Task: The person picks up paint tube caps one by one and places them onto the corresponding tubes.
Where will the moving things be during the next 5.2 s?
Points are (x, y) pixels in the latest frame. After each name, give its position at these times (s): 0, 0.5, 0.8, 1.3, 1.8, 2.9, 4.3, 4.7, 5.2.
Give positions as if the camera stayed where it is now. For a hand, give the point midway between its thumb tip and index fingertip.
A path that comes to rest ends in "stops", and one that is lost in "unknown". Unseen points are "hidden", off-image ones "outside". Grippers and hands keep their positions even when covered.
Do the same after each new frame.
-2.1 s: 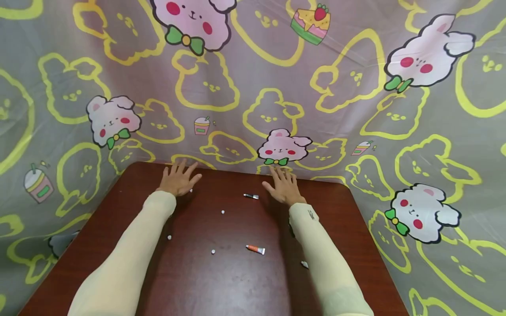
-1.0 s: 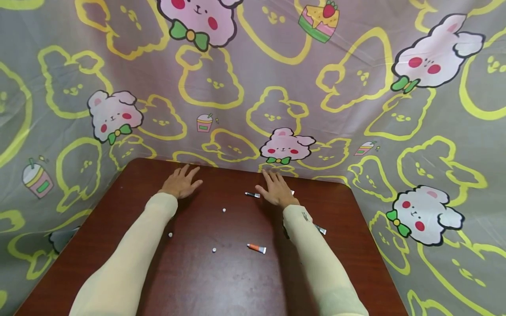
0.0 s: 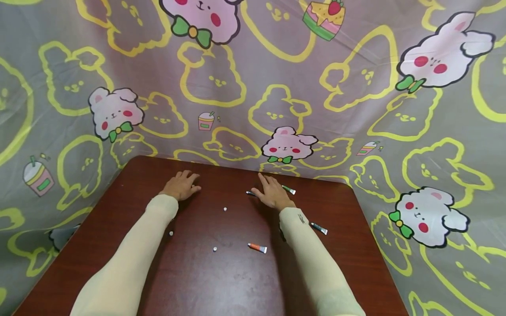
small white tube cap: (193, 186) (193, 186) (193, 186) (193, 186) (193, 186) (193, 187) (198, 187) (201, 189) (207, 193)
left hand: (198, 181) (195, 184) (194, 187) (194, 188) (193, 187) (191, 186) (198, 188) (202, 191) (207, 193)
right hand: (255, 181) (252, 184) (251, 186) (251, 190) (251, 193) (253, 195) (252, 197) (251, 199) (250, 201)

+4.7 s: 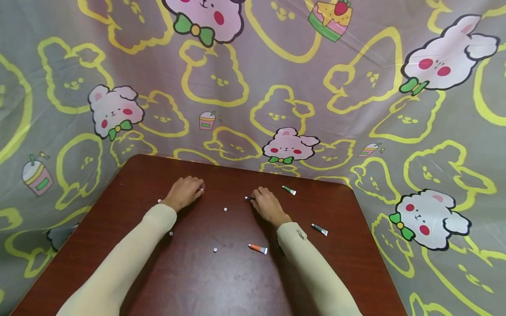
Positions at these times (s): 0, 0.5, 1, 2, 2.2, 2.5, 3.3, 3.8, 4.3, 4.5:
black paint tube: (251, 199) (249, 200) (247, 203) (243, 206) (242, 207) (241, 208) stops
small white tube cap: (202, 190) (207, 193) (214, 197) (226, 205) (227, 206) (229, 207) (232, 209) stops
left hand: (202, 191) (207, 194) (214, 198) (226, 207) (227, 207) (228, 208) (231, 210) stops
right hand: (252, 200) (250, 202) (248, 204) (244, 207) (243, 207) (242, 209) stops

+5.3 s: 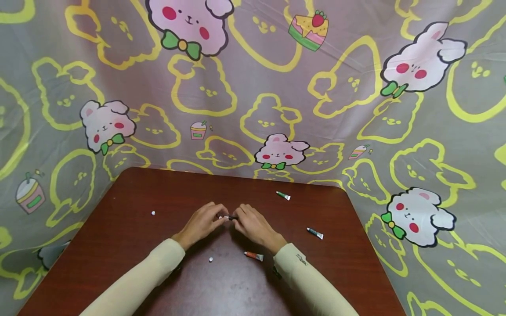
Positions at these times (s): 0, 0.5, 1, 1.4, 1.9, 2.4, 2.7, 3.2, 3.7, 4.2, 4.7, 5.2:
black paint tube: (232, 218) (232, 217) (233, 218) (233, 218) (233, 219) (233, 220) (233, 220) (233, 220) (233, 222) (234, 224) (237, 230) (239, 233)
small white tube cap: (226, 218) (228, 217) (228, 217) (228, 218) (228, 218) (228, 220) (228, 219) (227, 220) (228, 222) (229, 223) (232, 229) (233, 233)
right hand: (233, 219) (234, 219) (234, 219) (234, 219) (234, 220) (234, 221) (233, 221) (234, 221) (235, 223) (236, 225) (240, 230) (241, 234)

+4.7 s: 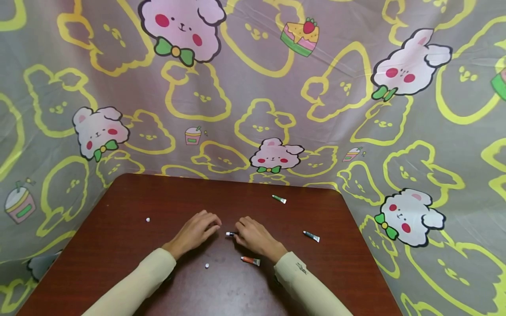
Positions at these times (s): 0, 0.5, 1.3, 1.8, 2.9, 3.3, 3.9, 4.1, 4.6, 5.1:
left hand: (219, 228) (215, 228) (206, 226) (201, 224) (172, 218) (164, 217) (157, 218) (155, 220) (150, 223) (149, 223)
right hand: (236, 235) (237, 239) (238, 240) (241, 240) (243, 247) (245, 251) (246, 254) (246, 255) (247, 259) (246, 260)

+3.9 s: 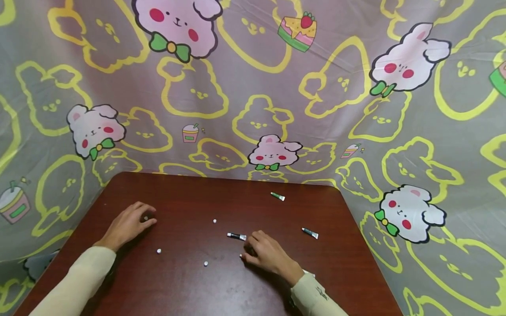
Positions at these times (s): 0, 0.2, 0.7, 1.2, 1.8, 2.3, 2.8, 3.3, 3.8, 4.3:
orange paint tube: (246, 257) (246, 257) (246, 257) (247, 256) (247, 255) (245, 254) (244, 251) (245, 247) (244, 244) (242, 242)
small white tube cap: (145, 218) (145, 218) (145, 218) (145, 220) (149, 219) (157, 220) (167, 223) (177, 224) (184, 226) (192, 228)
left hand: (154, 217) (152, 219) (148, 222) (146, 222) (149, 221) (158, 221) (168, 224) (177, 226) (184, 227) (193, 230)
right hand: (245, 252) (244, 253) (246, 257) (245, 258) (245, 256) (243, 253) (243, 250) (243, 247) (242, 244) (241, 242)

